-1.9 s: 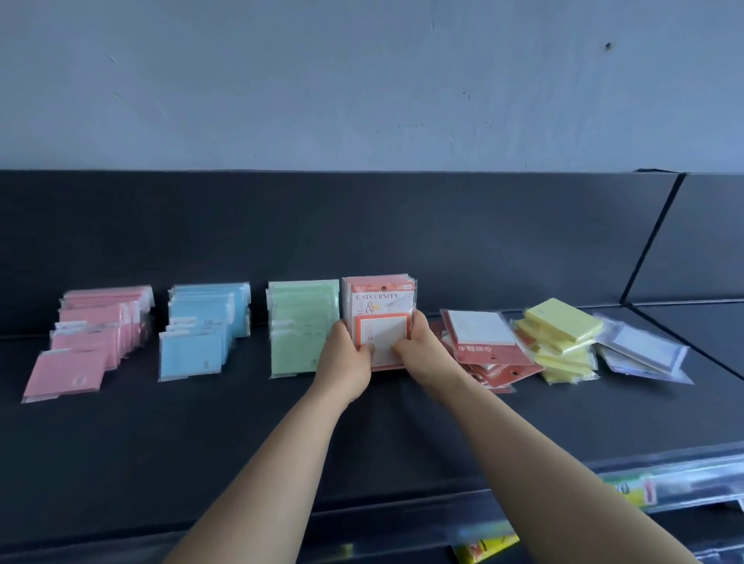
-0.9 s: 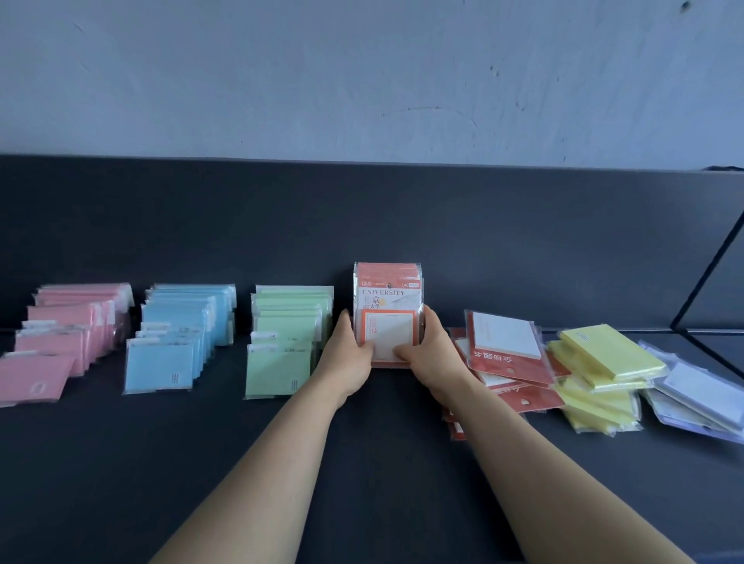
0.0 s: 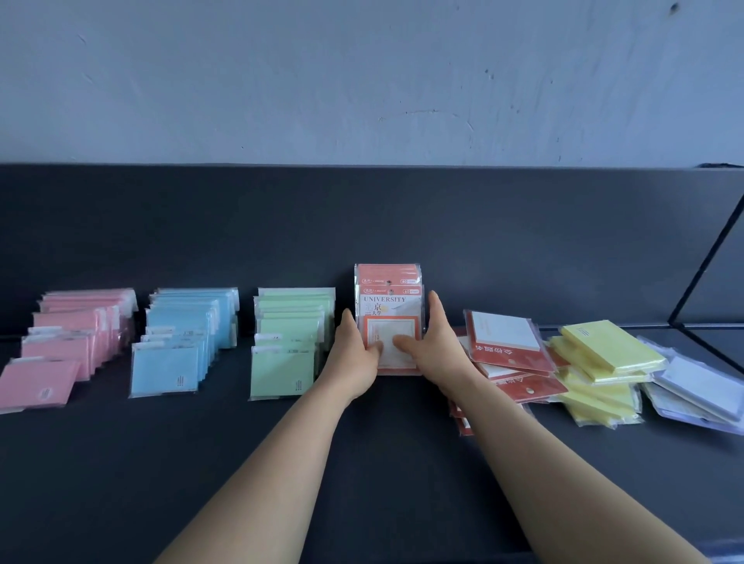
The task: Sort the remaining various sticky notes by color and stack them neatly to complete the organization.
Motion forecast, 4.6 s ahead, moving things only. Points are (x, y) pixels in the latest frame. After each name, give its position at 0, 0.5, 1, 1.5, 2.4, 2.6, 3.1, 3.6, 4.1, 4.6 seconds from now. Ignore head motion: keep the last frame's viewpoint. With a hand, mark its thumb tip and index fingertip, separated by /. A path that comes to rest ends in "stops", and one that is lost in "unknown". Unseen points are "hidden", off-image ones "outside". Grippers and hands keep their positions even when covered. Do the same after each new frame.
stack of orange UNIVERSITY note packs: (389, 320) (388, 307) stops
bunch of red note packs: (507, 363) (507, 363) (507, 363) (507, 363) (407, 354) (392, 361) (408, 380) (403, 388) (380, 407) (414, 405)
left hand: (374, 341)/(368, 321) (367, 340)/(357, 317) (374, 330)/(357, 314) (387, 331)/(373, 298) (398, 346)/(411, 350) (416, 373)/(405, 366) (395, 361)/(403, 372) (421, 399)/(412, 373) (377, 391)/(390, 386) (422, 375)/(436, 386)
right hand: (392, 340)/(416, 299) (391, 346)/(405, 311) (387, 335)/(430, 290) (471, 323)/(481, 289) (514, 377)/(520, 371) (521, 371)/(521, 368) (518, 388)/(497, 361) (518, 392)/(503, 345) (503, 369)/(518, 388) (479, 443)/(452, 412)

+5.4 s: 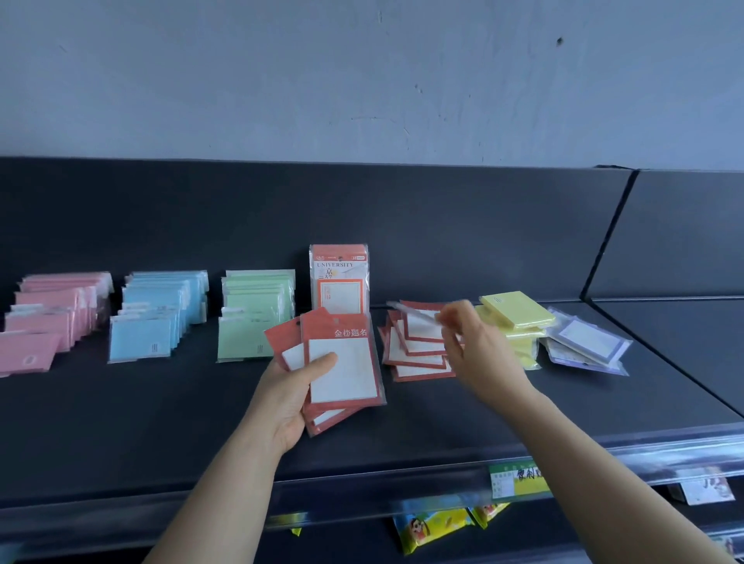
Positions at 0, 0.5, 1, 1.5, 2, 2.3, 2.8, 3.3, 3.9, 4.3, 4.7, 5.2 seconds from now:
bunch of red note packs: (335, 366) (347, 349) (333, 351) (341, 366) (344, 357) (346, 359) (341, 361) (337, 361) (327, 366) (330, 365) (329, 367) (359, 358)
left hand: (338, 356)/(333, 339) (347, 330)/(348, 311) (335, 348)/(331, 330) (336, 353)/(339, 339) (334, 354)/(327, 335) (337, 349)/(332, 337) (329, 357)/(323, 338) (335, 344)/(326, 336) (327, 360)/(307, 341) (330, 361)/(308, 340) (329, 361)/(304, 342) (335, 352)/(331, 335)
right hand: (447, 329)/(443, 318) (362, 298)/(360, 319) (392, 327)/(398, 311) (427, 335)/(420, 331) (410, 363)/(430, 329) (397, 339)/(393, 319) (408, 356)/(421, 345) (378, 382)/(368, 370) (383, 366)/(425, 336) (380, 348)/(417, 345) (384, 361)/(416, 355) (400, 353)/(394, 350)

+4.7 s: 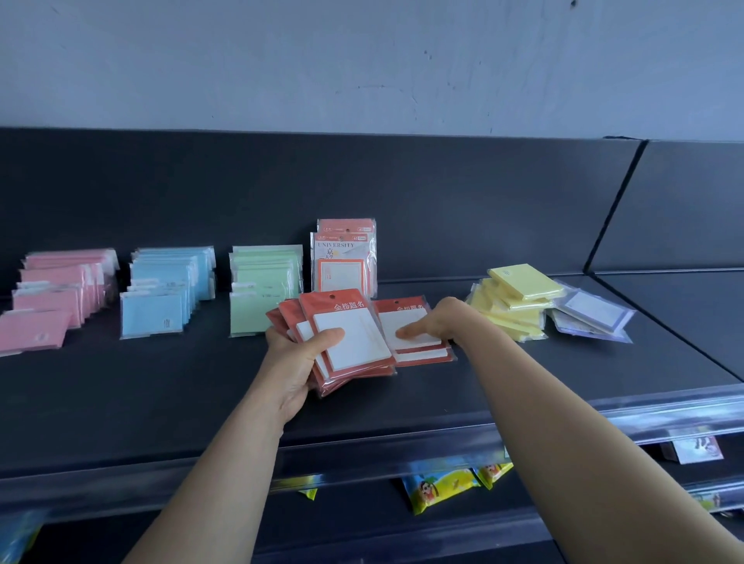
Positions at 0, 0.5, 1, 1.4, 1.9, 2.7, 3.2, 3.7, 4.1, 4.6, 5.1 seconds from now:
orange UNIVERSITY note pack: hidden (352, 318) (352, 318) (352, 318) (352, 318) (352, 318) (352, 318) (352, 318) (344, 325) (346, 288) (348, 269)
bunch of red note packs: (342, 338) (372, 329) (421, 289) (424, 317) (428, 303) (426, 257) stops
left hand: (343, 332)/(316, 315) (350, 323)/(344, 307) (411, 273)/(387, 260) (430, 341)/(401, 286) (422, 334)/(406, 283) (417, 273)/(401, 256) (415, 272)/(392, 259) (377, 270)/(364, 262) (319, 328)/(320, 325) (336, 303)/(324, 277) (328, 302)/(326, 282)
right hand: (396, 332)/(426, 327) (413, 324)/(406, 322) (426, 312)/(424, 286) (436, 356)/(435, 292) (441, 347)/(434, 300) (439, 283)/(429, 262) (427, 285)/(430, 263) (444, 260)/(464, 230) (370, 331)/(384, 318) (362, 315)/(370, 298) (365, 297)/(375, 269)

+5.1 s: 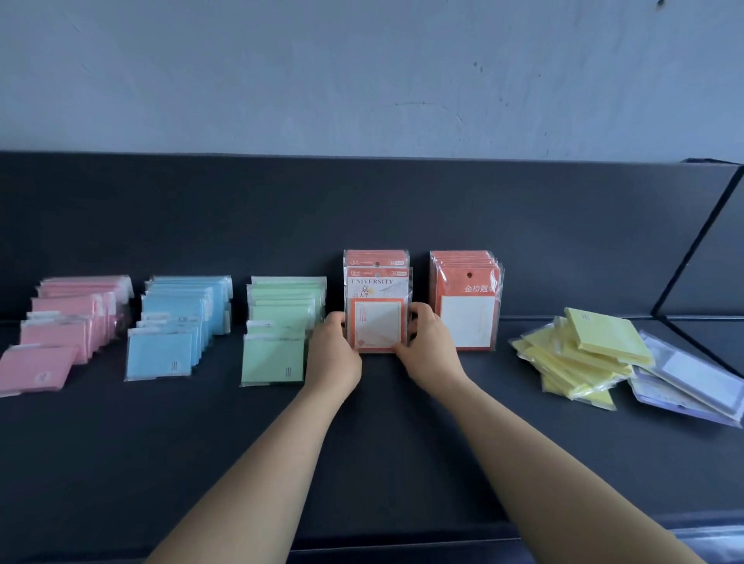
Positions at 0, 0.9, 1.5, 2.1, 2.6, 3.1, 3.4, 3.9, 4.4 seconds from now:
pile of purple note packs: (689, 380) (689, 380) (689, 380) (683, 374) (688, 352) stops
yellow sticky note pack: (608, 336) (608, 336) (608, 336) (647, 339) (706, 349) (730, 377) outside (703, 456) outside
yellow sticky note pack: hidden hidden hidden hidden hidden hidden (653, 373) (584, 423) (584, 423)
left hand: (352, 344)/(351, 320) (357, 334)/(338, 318) (408, 347)/(387, 312) (607, 313)/(535, 307) (649, 336)/(547, 345) (575, 362)/(561, 354) (565, 374)/(547, 373) (513, 378)/(488, 362) (558, 363)/(556, 384)
right hand: (394, 340)/(406, 307) (391, 337)/(406, 328) (470, 342)/(476, 321) (626, 403)/(637, 349) (666, 368)/(651, 320) (651, 353)/(629, 336) (623, 381)/(612, 344) (614, 367)/(610, 338) (620, 385)/(617, 368)

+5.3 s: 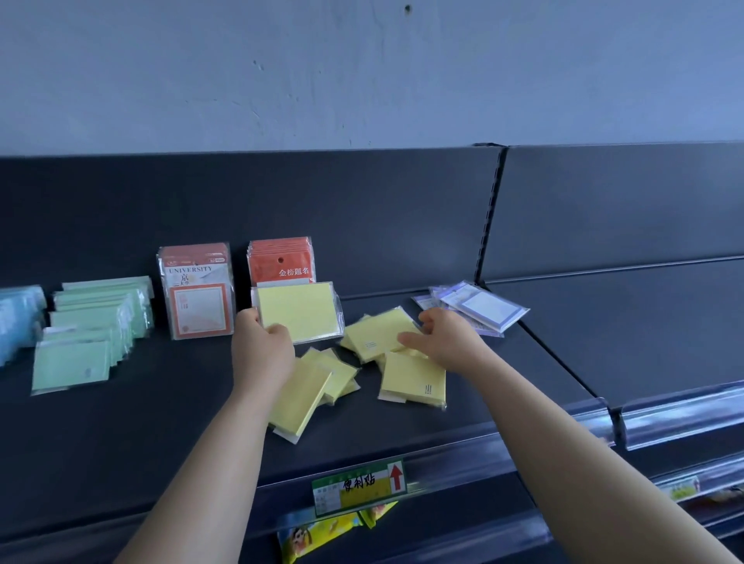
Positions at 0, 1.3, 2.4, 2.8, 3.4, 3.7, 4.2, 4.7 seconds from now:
stack of yellow sticky note packs: (299, 312) (364, 311) (297, 309) (354, 305) (305, 311) (303, 308) (370, 320) (384, 313)
left hand: (273, 325)/(274, 309) (332, 327)/(339, 306) (273, 323)/(273, 301) (330, 301)/(324, 294) (282, 309)/(273, 301) (281, 305)/(274, 294) (352, 293)/(350, 295) (360, 279)/(360, 287)
right hand: (400, 336)/(425, 334) (406, 305)/(394, 297) (401, 326)/(409, 309) (377, 326)/(388, 302) (398, 366)/(427, 348) (411, 314)/(407, 306) (394, 322)/(386, 300) (406, 315)/(410, 287)

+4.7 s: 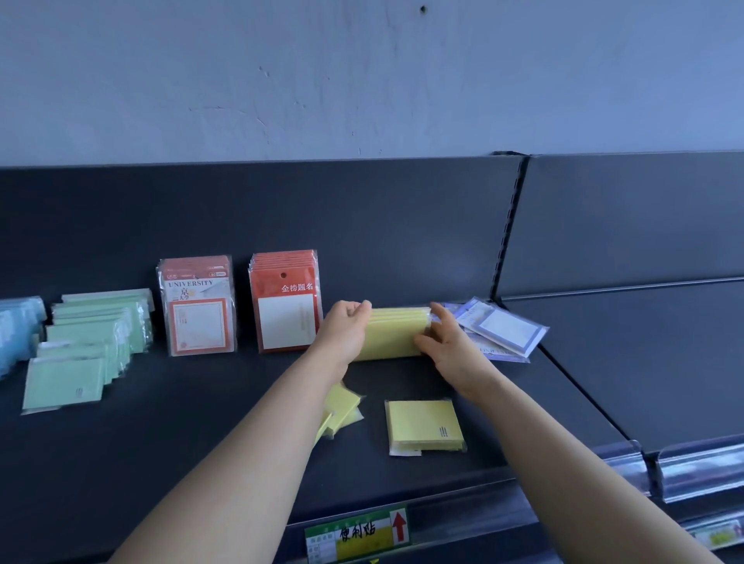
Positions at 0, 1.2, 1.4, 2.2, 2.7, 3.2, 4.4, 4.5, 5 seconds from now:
stack of yellow sticky note packs: (392, 333) (381, 303) stops
yellow sticky note pack: (322, 428) (322, 428) (322, 428) (322, 428) (322, 428) (322, 428) (210, 420) (211, 423) (173, 436)
yellow sticky note pack: (342, 407) (342, 407) (342, 407) (342, 407) (342, 407) (342, 407) (342, 407) (316, 407) (294, 437)
left hand: (366, 297)/(367, 305) (348, 323)/(354, 313) (346, 317)/(351, 308) (350, 320)/(345, 305) (370, 309)/(346, 301) (367, 310)/(345, 282) (220, 415)/(214, 397) (214, 413)/(214, 395) (172, 421)/(181, 407)
right hand: (415, 336)/(420, 305) (410, 319)/(400, 297) (410, 319)/(402, 292) (402, 319)/(406, 296) (397, 319)/(405, 301) (402, 317)/(424, 297) (350, 404)/(356, 370) (319, 436)/(325, 383) (279, 446)/(312, 407)

